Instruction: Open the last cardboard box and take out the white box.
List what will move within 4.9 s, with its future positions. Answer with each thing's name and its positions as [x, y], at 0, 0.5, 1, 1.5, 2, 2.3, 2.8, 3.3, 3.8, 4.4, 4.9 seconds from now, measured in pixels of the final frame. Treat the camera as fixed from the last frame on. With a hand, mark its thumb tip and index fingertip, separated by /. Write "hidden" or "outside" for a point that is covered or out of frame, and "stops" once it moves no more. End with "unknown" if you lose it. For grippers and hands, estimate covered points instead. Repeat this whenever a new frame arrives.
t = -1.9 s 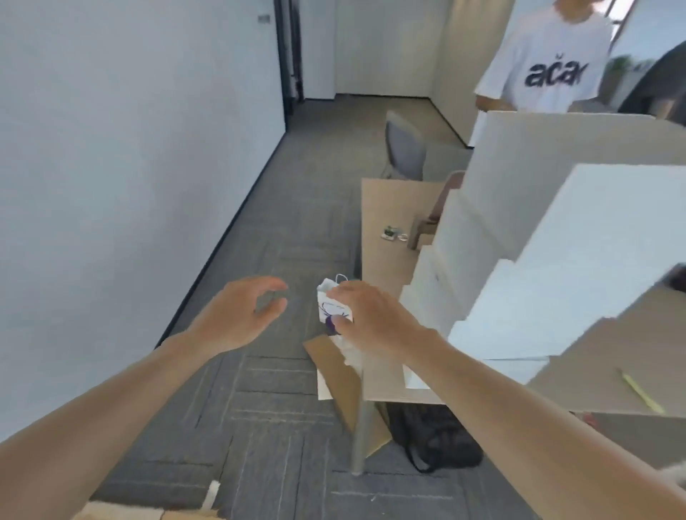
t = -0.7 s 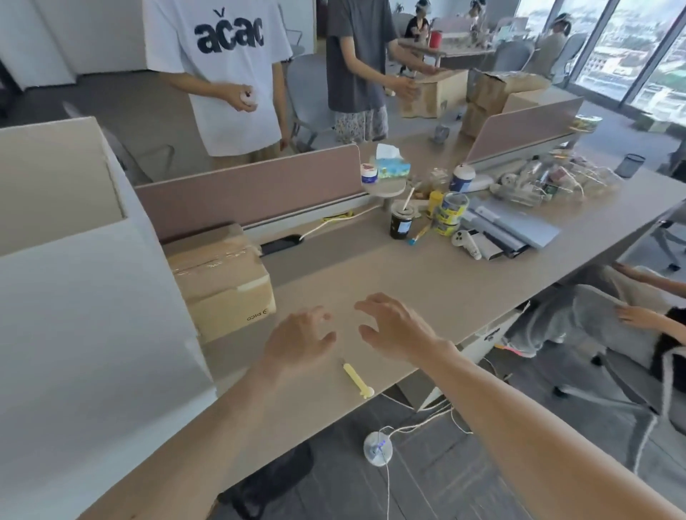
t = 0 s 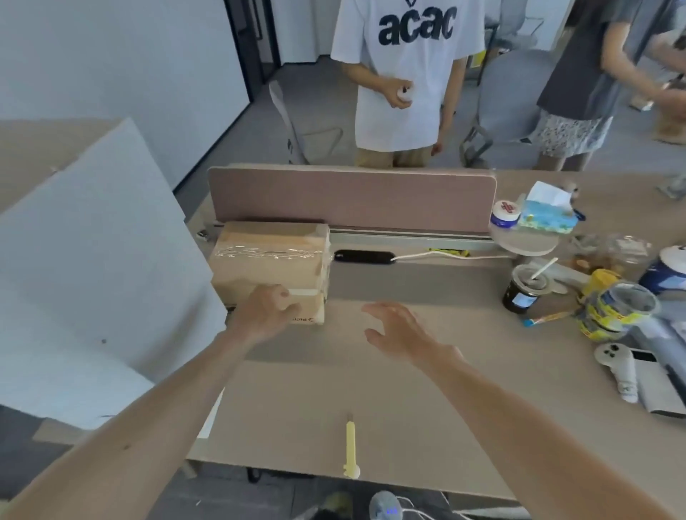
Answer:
brown cardboard box: [271, 268] [271, 268] [274, 263] [305, 268] [383, 302] [430, 340] [445, 364] [448, 355] stops
yellow utility knife: [350, 448] [350, 448] [350, 448] [350, 448] [350, 448] [350, 448] [350, 448] [361, 446] [338, 429] [330, 417] [348, 378]
left hand: [297, 302]/[287, 294] [266, 248]/[250, 241] [257, 241]/[229, 238] [295, 247]/[263, 244] [363, 293]/[332, 279] [406, 337]/[372, 311] [342, 378]/[342, 380] [370, 439]/[354, 427] [328, 415]/[328, 421] [324, 408]/[319, 408] [342, 372]/[343, 369]
right hand: [368, 328]/[363, 304] [336, 276]/[330, 261] [305, 265]/[302, 249] [339, 272]/[339, 255] [425, 309]/[419, 296] [480, 350]/[473, 331] [492, 370]/[488, 356] [417, 359]/[413, 342] [420, 359]/[413, 339] [422, 360]/[414, 339] [409, 340]/[407, 344]

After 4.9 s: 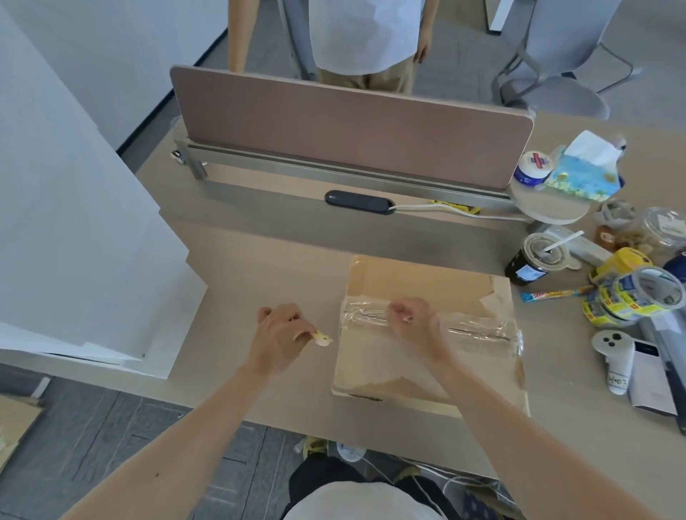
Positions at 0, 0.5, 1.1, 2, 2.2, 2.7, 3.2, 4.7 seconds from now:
brown cardboard box: [429, 335] [429, 335] [424, 336] [425, 330] [425, 333] [432, 332] [435, 336] [453, 342]
yellow utility knife: [317, 338] [366, 311] [362, 310] [357, 305] [358, 309] [384, 315] [406, 319] [486, 333]
left hand: [310, 333]/[311, 331] [357, 312]/[354, 313] [359, 332]/[357, 285] [359, 331]/[357, 283] [359, 333]/[357, 285] [363, 335]/[360, 286] [366, 336]/[359, 287] [438, 349]/[397, 297]
right hand: [389, 310]/[385, 314] [362, 300]/[354, 312] [378, 308]/[385, 318] [358, 306]/[379, 319] [358, 308]/[381, 316] [403, 323]/[413, 325] [427, 331]/[436, 334] [504, 324]/[504, 329]

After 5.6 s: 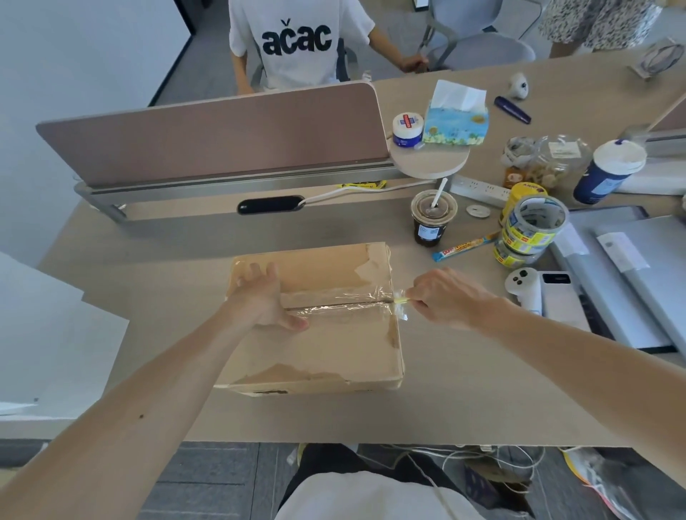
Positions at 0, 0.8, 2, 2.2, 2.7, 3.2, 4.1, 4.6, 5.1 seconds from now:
brown cardboard box: [315, 317] [314, 319] [327, 319] [325, 319] [324, 319] [323, 319] [315, 318] [311, 320] [279, 316]
yellow utility knife: [402, 300] [447, 295] [411, 298] [401, 307] [402, 297] [438, 297] [406, 321] [397, 314] [249, 291]
left hand: [309, 330]/[272, 276] [329, 316]/[319, 267] [363, 304]/[362, 262] [362, 304]/[361, 263] [352, 301]/[359, 264] [351, 304]/[360, 263] [349, 305]/[359, 260] [343, 300]/[339, 272] [246, 288]/[260, 304]
right hand: [406, 289]/[403, 291] [461, 294]/[472, 307] [421, 303]/[408, 301] [408, 307]/[396, 300] [421, 297]/[404, 297] [448, 294]/[437, 294] [421, 333]/[421, 350] [405, 322]/[401, 341] [255, 289]/[246, 313]

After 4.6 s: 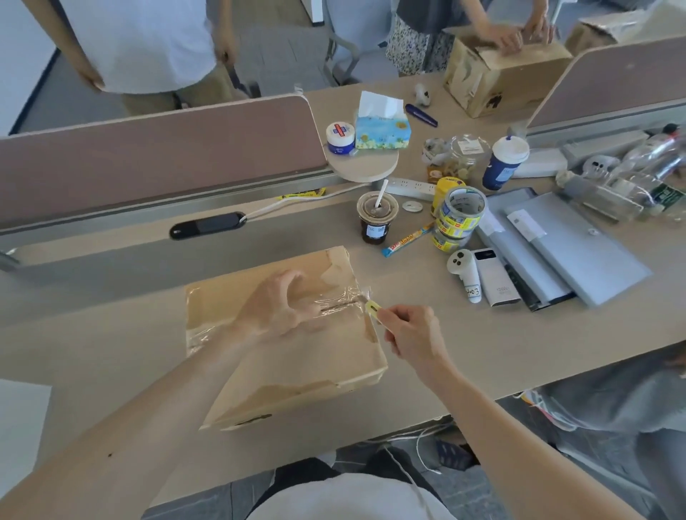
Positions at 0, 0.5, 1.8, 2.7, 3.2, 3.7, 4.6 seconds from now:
brown cardboard box: [287, 335] [261, 336] [267, 332] [268, 332] [273, 331] [275, 334] [279, 332]
yellow utility knife: [373, 309] [218, 318] [170, 350] [169, 370] [171, 381] [167, 441] [180, 453]
left hand: [317, 307]/[306, 281] [219, 315]/[236, 328] [173, 350]/[160, 377] [170, 369]/[159, 401] [173, 380]/[160, 416] [171, 427]/[173, 436] [167, 342]/[160, 344]
right hand: [382, 315]/[382, 334] [226, 314]/[223, 341] [227, 347]/[235, 317] [225, 348]/[234, 315] [228, 343]/[235, 315] [227, 344]/[235, 314] [256, 357]/[260, 325]

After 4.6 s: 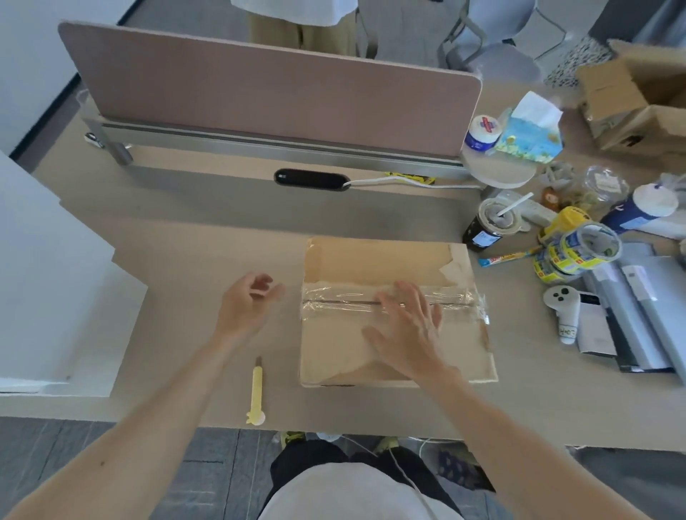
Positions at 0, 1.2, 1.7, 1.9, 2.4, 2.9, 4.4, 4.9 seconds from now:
brown cardboard box: [394, 312] [395, 295] [402, 308] [404, 302] [405, 278] [407, 283] [422, 278] [422, 278]
left hand: [288, 286]/[275, 284] [367, 253]/[357, 222] [384, 261]/[377, 221] [390, 226]/[379, 222] [382, 181]/[376, 144] [391, 254]/[400, 238] [369, 275]/[345, 257] [378, 268]/[347, 245]
right hand: [367, 329]/[374, 299] [396, 306]/[436, 289] [422, 324]/[432, 299] [422, 319]/[438, 290] [421, 300]/[434, 272] [432, 294]/[433, 269] [477, 294]/[472, 263] [459, 291]/[457, 261]

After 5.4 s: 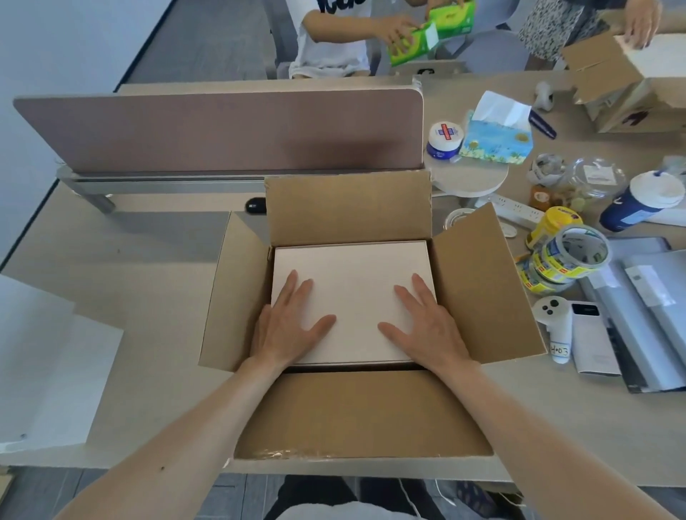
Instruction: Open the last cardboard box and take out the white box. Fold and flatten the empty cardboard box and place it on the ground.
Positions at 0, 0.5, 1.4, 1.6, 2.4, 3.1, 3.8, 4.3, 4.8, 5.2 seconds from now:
white box: [353, 302] [359, 292] [378, 267] [324, 241] [75, 206] [160, 237] [154, 249] [124, 249] [120, 253] [120, 253]
left hand: [334, 313]/[308, 280] [334, 302]/[309, 262] [351, 276]/[315, 221] [299, 256]/[247, 195] [38, 205]/outside [138, 231]/[116, 214] [157, 251]/[151, 236] [135, 254]/[137, 240] [226, 234]/[226, 226] [259, 252]/[233, 225]
right hand: [380, 322]/[396, 283] [400, 306]/[410, 260] [422, 284]/[447, 237] [374, 254]/[401, 199] [135, 203]/[168, 160] [183, 234]/[210, 216] [194, 245]/[227, 223] [171, 249]/[190, 229] [264, 231]/[264, 218] [449, 262]/[455, 232]

